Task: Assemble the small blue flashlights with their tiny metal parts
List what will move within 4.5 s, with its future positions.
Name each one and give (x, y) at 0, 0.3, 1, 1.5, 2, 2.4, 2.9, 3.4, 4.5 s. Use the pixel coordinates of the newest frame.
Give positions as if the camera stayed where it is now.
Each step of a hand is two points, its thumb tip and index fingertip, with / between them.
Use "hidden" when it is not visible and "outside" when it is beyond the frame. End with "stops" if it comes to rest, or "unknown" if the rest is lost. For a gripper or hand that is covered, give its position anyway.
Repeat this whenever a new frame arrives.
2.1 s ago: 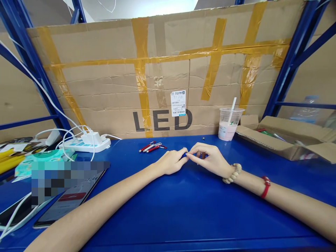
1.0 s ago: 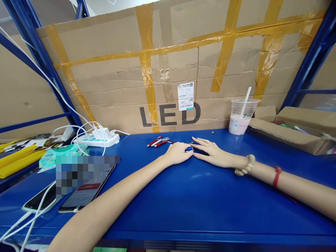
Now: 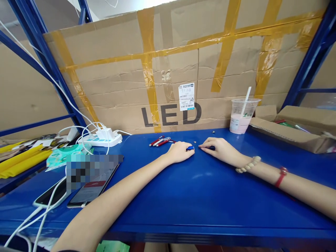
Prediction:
right hand: (202, 148)/(198, 149) (201, 149)/(198, 148) (203, 148)/(202, 150) (203, 148)/(202, 151) (203, 149)/(201, 152) (202, 146)/(198, 145) (202, 145)/(200, 145) (202, 149)/(196, 149) (196, 154)/(191, 142)

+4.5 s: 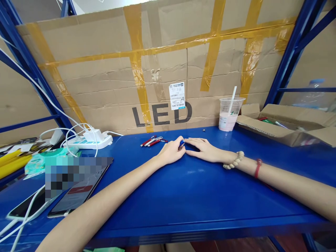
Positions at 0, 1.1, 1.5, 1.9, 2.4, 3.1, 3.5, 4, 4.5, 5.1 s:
right hand: (186, 152)/(182, 141) (190, 149)/(191, 148) (190, 149)/(192, 150) (189, 151)/(192, 152) (190, 150)/(192, 151) (191, 149)/(192, 150) (192, 149)/(191, 149) (191, 145)/(186, 145) (191, 146)/(185, 145) (193, 139)/(189, 137)

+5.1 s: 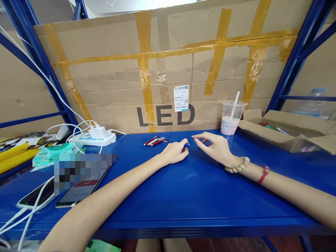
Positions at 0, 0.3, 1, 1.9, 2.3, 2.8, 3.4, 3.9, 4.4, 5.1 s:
small metal end cap: hidden hidden hidden (205, 137) (194, 136) (188, 146) (184, 174) (184, 176) (188, 164) hidden
right hand: (196, 140)/(192, 138) (196, 147)/(197, 139) (208, 136)/(204, 133) (209, 137)/(205, 138) (195, 137)/(193, 135) (190, 147)/(184, 144) (188, 144)/(186, 145) (185, 185)/(179, 176) (186, 169)/(188, 167) (187, 161)/(185, 161)

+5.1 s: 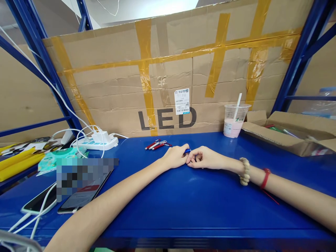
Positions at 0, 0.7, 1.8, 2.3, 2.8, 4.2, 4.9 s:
right hand: (189, 166)/(187, 165) (190, 164)/(188, 162) (192, 153)/(191, 153) stops

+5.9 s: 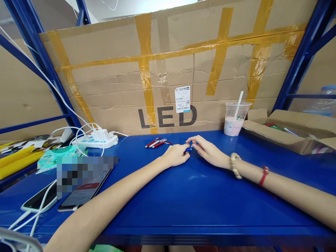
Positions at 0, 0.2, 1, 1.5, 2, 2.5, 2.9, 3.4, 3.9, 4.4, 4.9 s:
left hand: (188, 153)/(188, 153) (188, 154)/(188, 153) (187, 153)/(188, 153) (188, 153)/(188, 153) (190, 152)/(190, 151) (189, 151)/(188, 151) (187, 150)/(188, 149) (190, 151)/(189, 147) (192, 149)/(195, 148) stops
right hand: (194, 144)/(187, 142) (192, 146)/(187, 142) (191, 147)/(187, 144) (194, 144)/(187, 141) (194, 145)/(187, 139) (194, 145)/(190, 137) (194, 145)/(190, 137) (193, 146)/(191, 137) (195, 147)/(196, 144) stops

